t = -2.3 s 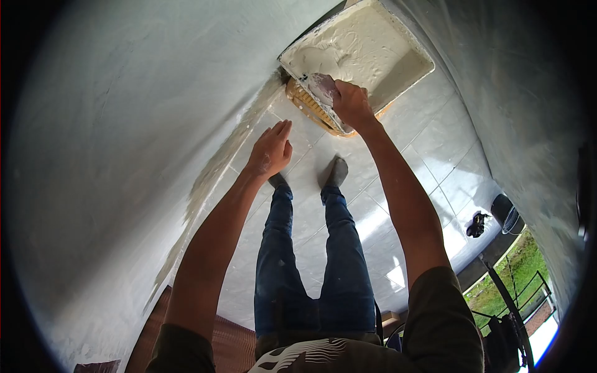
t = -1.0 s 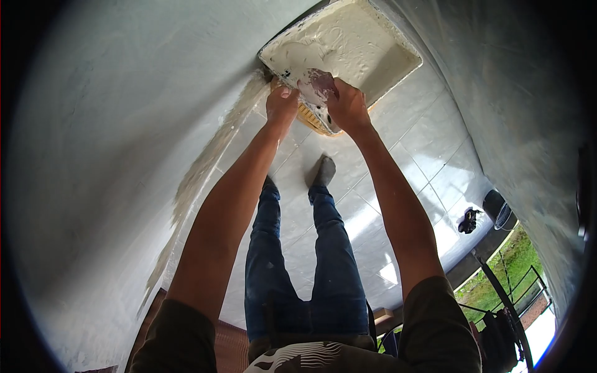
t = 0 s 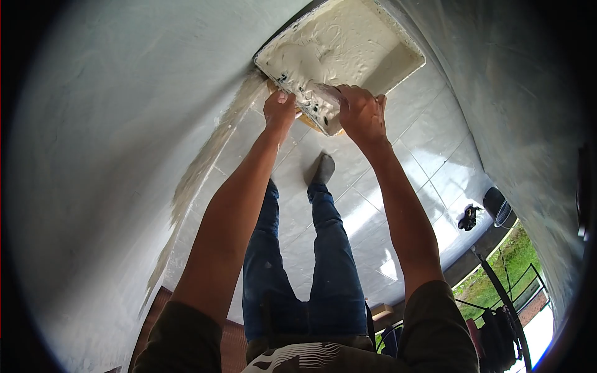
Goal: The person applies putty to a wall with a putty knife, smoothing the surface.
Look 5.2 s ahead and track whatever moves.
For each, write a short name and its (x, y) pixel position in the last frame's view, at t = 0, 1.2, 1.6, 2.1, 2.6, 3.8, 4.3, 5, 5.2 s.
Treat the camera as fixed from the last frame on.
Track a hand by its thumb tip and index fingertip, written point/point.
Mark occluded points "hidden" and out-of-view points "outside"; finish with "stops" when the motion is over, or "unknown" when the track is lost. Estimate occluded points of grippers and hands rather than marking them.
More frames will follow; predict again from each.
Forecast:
pink putty scraper: (324, 95) (381, 97) (381, 97) (381, 97) (381, 97) (314, 64) (292, 62) (302, 52) (307, 48)
left hand: (293, 95)/(294, 99) (294, 94)/(296, 98) (297, 94)/(299, 97) (293, 97)/(293, 98) (294, 97)/(295, 99) (263, 92)/(255, 82) (266, 100)/(258, 86) (263, 105)/(256, 90) (264, 105)/(258, 90)
right hand: (347, 101)/(342, 95) (417, 39)/(421, 29) (415, 44)/(411, 40) (415, 49)/(414, 44) (406, 41)/(405, 34) (321, 64)/(324, 67) (296, 62)/(297, 64) (304, 54)/(304, 48) (307, 49)/(307, 45)

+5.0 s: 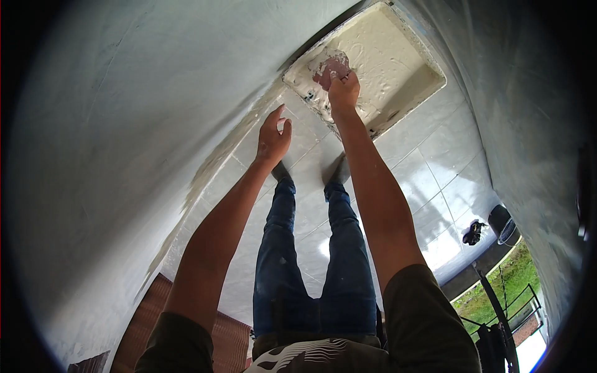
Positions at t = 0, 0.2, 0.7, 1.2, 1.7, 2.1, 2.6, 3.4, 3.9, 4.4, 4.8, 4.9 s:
pink putty scraper: (330, 69) (334, 65) (358, 49) (428, 65) hidden hidden hidden hidden hidden hidden hidden hidden
left hand: (289, 121)/(283, 105) (290, 121)/(284, 105) (290, 124)/(284, 108) (312, 114)/(300, 84) unknown
right hand: (333, 74)/(333, 68) (336, 68)/(336, 63) (357, 55)/(361, 53) (439, 90)/(442, 74) unknown

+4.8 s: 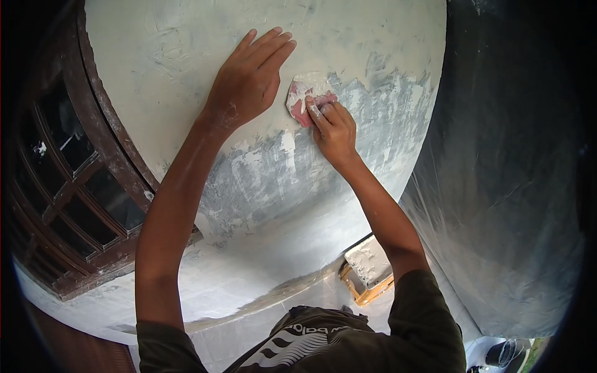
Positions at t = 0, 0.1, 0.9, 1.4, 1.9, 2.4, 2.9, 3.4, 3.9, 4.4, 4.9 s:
pink putty scraper: (309, 98) (310, 109) (306, 142) (299, 125) (320, 107) (322, 114) (296, 154) (274, 164) (267, 168) (316, 123) (310, 101)
left hand: (269, 66)/(291, 45) (269, 68)/(290, 46) (260, 63)/(284, 42) (267, 51)/(297, 36) (273, 56)/(300, 42) (283, 52)/(309, 39) (280, 50)/(308, 38) (271, 52)/(298, 40) (269, 51)/(295, 41) (276, 46)/(304, 35) (285, 49)/(312, 38)
right hand: (320, 121)/(306, 99) (319, 131)/(307, 112) (312, 163)/(303, 145) (304, 144)/(297, 123) (324, 127)/(322, 105) (322, 136)/(323, 115) (298, 179)/(295, 158) (274, 185)/(273, 167) (271, 188)/(267, 168) (319, 145)/(315, 121) (316, 124)/(311, 101)

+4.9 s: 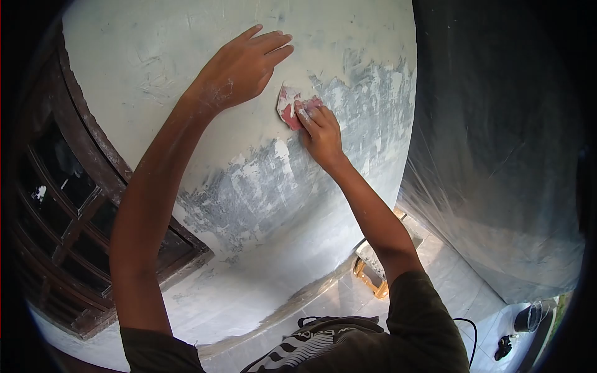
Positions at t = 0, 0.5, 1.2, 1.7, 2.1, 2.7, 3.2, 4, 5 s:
pink putty scraper: (296, 106) (301, 101) (307, 125) (298, 106) (300, 115) (296, 127) (301, 151) (309, 106) (311, 114)
left hand: (264, 61)/(287, 46) (263, 64)/(285, 49) (269, 68)/(292, 53) (267, 63)/(290, 47) (257, 64)/(280, 48) (251, 65)/(274, 48) (256, 67)/(280, 50) (270, 63)/(293, 48) (258, 63)/(282, 48)
right hand: (305, 127)/(296, 106) (310, 125)/(300, 103) (313, 141)/(305, 123) (309, 127)/(299, 105) (310, 143)/(299, 123) (307, 149)/(295, 129) (313, 172)/(300, 156) (318, 126)/(309, 107) (318, 138)/(309, 118)

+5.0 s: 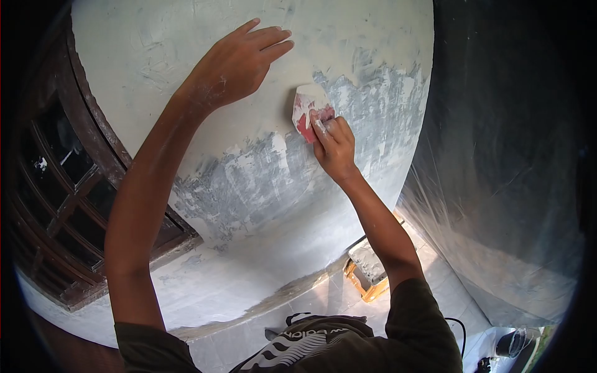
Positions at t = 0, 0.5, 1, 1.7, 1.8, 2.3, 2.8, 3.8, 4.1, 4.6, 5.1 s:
pink putty scraper: (312, 111) (306, 129) (314, 147) (313, 146) (310, 147) (304, 150) (308, 128) (307, 125) (305, 147) (293, 164) (301, 165)
left hand: (260, 55)/(286, 41) (253, 56)/(280, 42) (265, 57)/(291, 43) (272, 60)/(297, 49) (270, 60)/(295, 48) (257, 61)/(282, 48) (261, 57)/(284, 45) (267, 57)/(292, 45) (268, 57)/(294, 44) (262, 58)/(286, 45) (262, 64)/(284, 49)
right hand: (317, 136)/(309, 115) (315, 152)/(305, 131) (322, 168)/(315, 149) (318, 166)/(312, 147) (318, 166)/(311, 148) (310, 168)/(301, 153) (313, 149)/(306, 131) (314, 144)/(307, 128) (313, 172)/(305, 153) (304, 182)/(295, 165) (306, 185)/(299, 167)

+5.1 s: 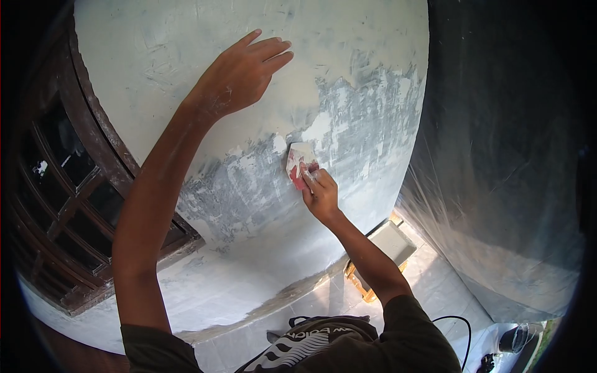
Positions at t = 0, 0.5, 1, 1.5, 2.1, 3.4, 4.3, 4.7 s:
pink putty scraper: (301, 165) (292, 158) (295, 145) (294, 138) (298, 152) (302, 134) (282, 155) (296, 108)
left hand: (263, 66)/(285, 52) (276, 64)/(297, 51) (266, 64)/(288, 50) (269, 63)/(291, 49) (274, 66)/(295, 52) (268, 65)/(291, 52) (264, 65)/(287, 53) (253, 67)/(276, 53)
right hand: (307, 185)/(299, 167) (297, 178)/(290, 159) (300, 165)/(293, 146) (298, 158)/(292, 141) (302, 175)/(298, 155) (304, 154)/(305, 134) (285, 178)/(283, 158) (301, 130)/(301, 112)

